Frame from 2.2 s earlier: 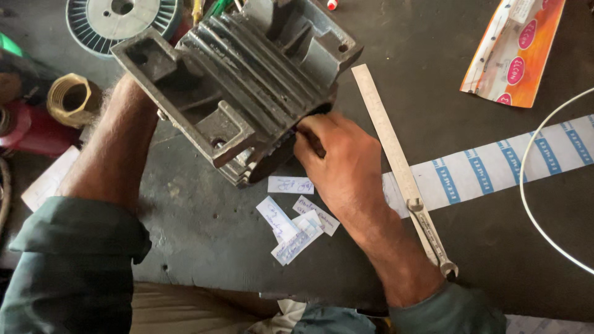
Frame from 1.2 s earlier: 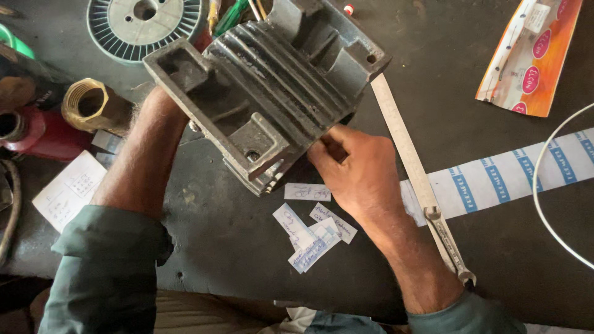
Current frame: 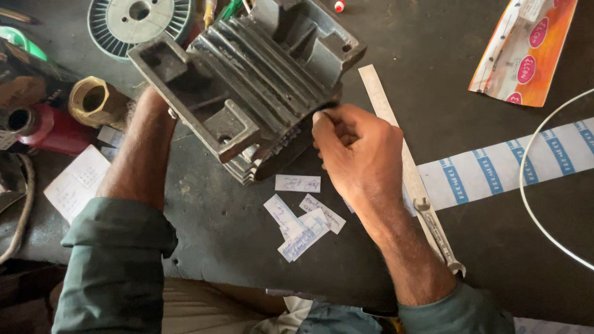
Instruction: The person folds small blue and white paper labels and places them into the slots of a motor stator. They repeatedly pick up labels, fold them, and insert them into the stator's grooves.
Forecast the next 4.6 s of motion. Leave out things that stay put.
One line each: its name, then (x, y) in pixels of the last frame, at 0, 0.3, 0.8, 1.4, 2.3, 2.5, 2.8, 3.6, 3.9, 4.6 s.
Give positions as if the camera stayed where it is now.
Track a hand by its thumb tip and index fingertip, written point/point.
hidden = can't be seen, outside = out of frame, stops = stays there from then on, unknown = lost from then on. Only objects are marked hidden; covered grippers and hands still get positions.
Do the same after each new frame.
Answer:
grey finned motor stator housing: (252, 82) (252, 85) (251, 83) (241, 104) (287, 98) (273, 107) (286, 109) (279, 102) (277, 101) (267, 100)
left hand: (212, 50)/(225, 54) (208, 47)/(222, 49) (187, 61)/(199, 56) (215, 172)/(186, 99) (214, 207)/(180, 186) (230, 185)/(193, 162) (230, 182)/(194, 157) (213, 169)/(207, 161) (214, 169)/(207, 157) (187, 251)/(164, 222)
right hand: (319, 117)/(318, 124) (321, 120)/(319, 125) (331, 114)/(327, 124) (333, 115)/(342, 71) (316, 54)/(284, 65) (321, 52)/(289, 61) (335, 75)/(303, 80) (314, 36)/(287, 53) (309, 36)/(283, 54) (281, 56)/(259, 61)

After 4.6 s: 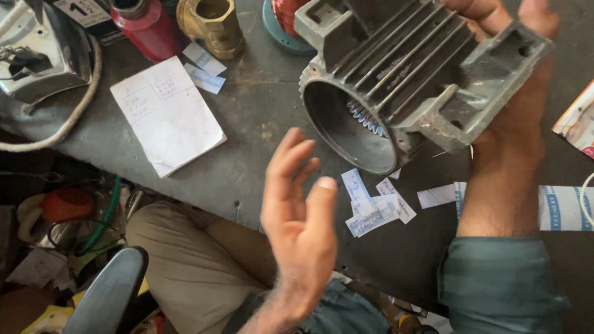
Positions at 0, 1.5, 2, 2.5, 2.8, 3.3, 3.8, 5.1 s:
grey finned motor stator housing: (408, 74) (412, 87) (437, 69) (456, 86) stops
small handwritten paper label: (395, 173) (395, 173) (395, 173) (395, 173) (378, 169) (394, 174) (389, 186) (408, 186)
left hand: (323, 181)/(307, 143) (528, 256)/(424, 178) (381, 62)/(356, 34) (361, 150)/(322, 104) (363, 209)/(356, 177) (384, 182)/(378, 156) (373, 199)/(375, 187) (379, 205)/(384, 193)
right hand: (535, 28)/(455, 32) (544, 55)/(501, 46) (430, 206)/(442, 133) (400, 182)/(408, 159) (391, 185)/(403, 170) (419, 184)/(415, 174) (418, 190)/(410, 170) (407, 198)/(396, 186)

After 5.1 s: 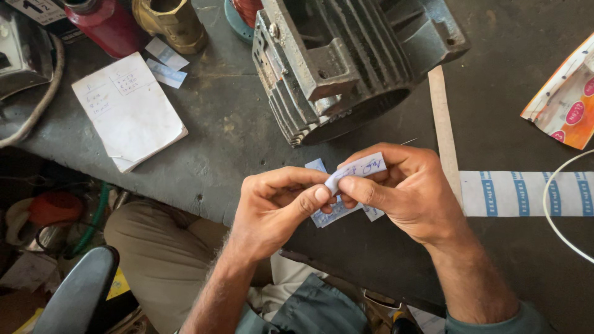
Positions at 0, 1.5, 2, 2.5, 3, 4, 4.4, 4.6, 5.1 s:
small handwritten paper label: (356, 171) (348, 167) (357, 178) (353, 184) (350, 179) (328, 180) (317, 183) (312, 183) (316, 187)
left hand: (321, 192)/(330, 179) (319, 186)/(316, 153) (323, 188)/(330, 181) (324, 187)/(331, 182) (318, 182)/(325, 182) (321, 182)/(322, 170) stops
right hand: (351, 184)/(344, 172) (346, 179)/(344, 150) (346, 183)/(352, 171) (345, 186)/(350, 179) (342, 186)/(344, 176) (338, 184)/(339, 172) (344, 183)/(335, 178) (344, 185)/(338, 177) (341, 191)/(338, 175)

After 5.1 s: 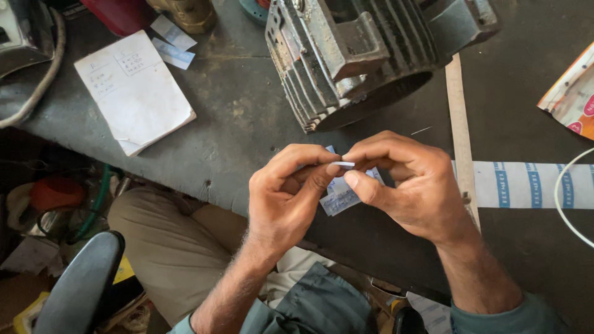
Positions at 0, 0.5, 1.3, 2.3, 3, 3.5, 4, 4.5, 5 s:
small handwritten paper label: (343, 164) (347, 167) (374, 155) (373, 157) (349, 161) (344, 168) stops
left hand: (334, 171)/(333, 159) (341, 176)/(341, 168) (342, 173)/(347, 166) (341, 172)/(348, 164) (336, 168)/(336, 159) (339, 179)/(337, 165) (340, 182)/(340, 168) (337, 178)/(339, 165) (335, 175)/(337, 167)
right hand: (353, 176)/(350, 161) (354, 173)/(356, 164) (361, 168)/(360, 155) (363, 168)/(359, 150) (354, 168)/(365, 162) (358, 174)/(353, 165) (362, 176)/(356, 170) (359, 176)/(353, 169) (355, 173)/(353, 170)

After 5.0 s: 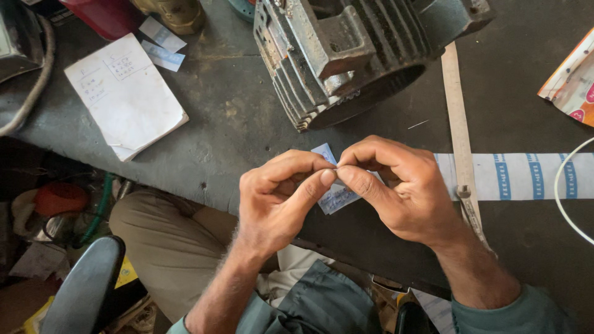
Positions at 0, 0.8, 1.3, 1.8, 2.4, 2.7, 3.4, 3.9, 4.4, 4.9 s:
small handwritten paper label: (336, 172) (386, 201) (382, 202) (382, 207) (380, 208) (385, 213) (401, 207) (419, 218) (403, 214) (409, 205)
small steel wrench: (474, 219) (482, 219) (443, 226) (435, 235) (435, 254) (460, 251) (488, 238) (491, 237) (494, 234) (495, 233)
left hand: (328, 177)/(329, 168) (380, 242)/(396, 219) (383, 252)/(397, 218) (378, 259)/(391, 228) (379, 259)/(396, 222) (377, 228)/(404, 204) (394, 222)/(394, 206) (400, 236)/(448, 210) (403, 216)/(411, 189) (402, 230)/(408, 221)
right hand: (347, 174)/(345, 170) (459, 223)/(474, 210) (415, 231)/(422, 211) (414, 232)/(419, 219) (406, 243)/(408, 228) (433, 236)/(435, 219) (464, 227)/(469, 214) (469, 226)/(472, 215) (472, 224)/(475, 213) (473, 222)/(479, 212)

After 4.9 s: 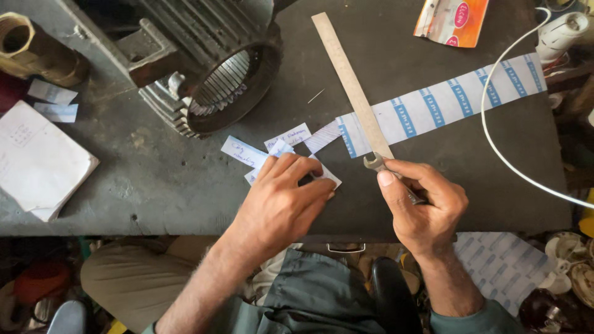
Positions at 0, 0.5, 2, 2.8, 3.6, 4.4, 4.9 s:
grey finned motor stator housing: (187, 54) (187, 54) (187, 54) (187, 54) (187, 54) (188, 31) (191, 39)
small handwritten paper label: (326, 173) (325, 176) (320, 189) (307, 188) (287, 204) hidden hidden
small steel wrench: (395, 178) (377, 201) (373, 208) (386, 163) stops
left hand: (325, 199)/(329, 190) (334, 238)/(332, 212) (323, 221)/(328, 181) (288, 191)/(291, 178) (262, 221)/(264, 209) (113, 10)/outside (101, 20)/outside
right hand: (387, 172)/(391, 161) (361, 196)/(365, 181) (357, 205)/(357, 193) (304, 204)/(300, 170) (279, 221)/(274, 197) (248, 95)/(247, 84) (249, 86)/(250, 76)

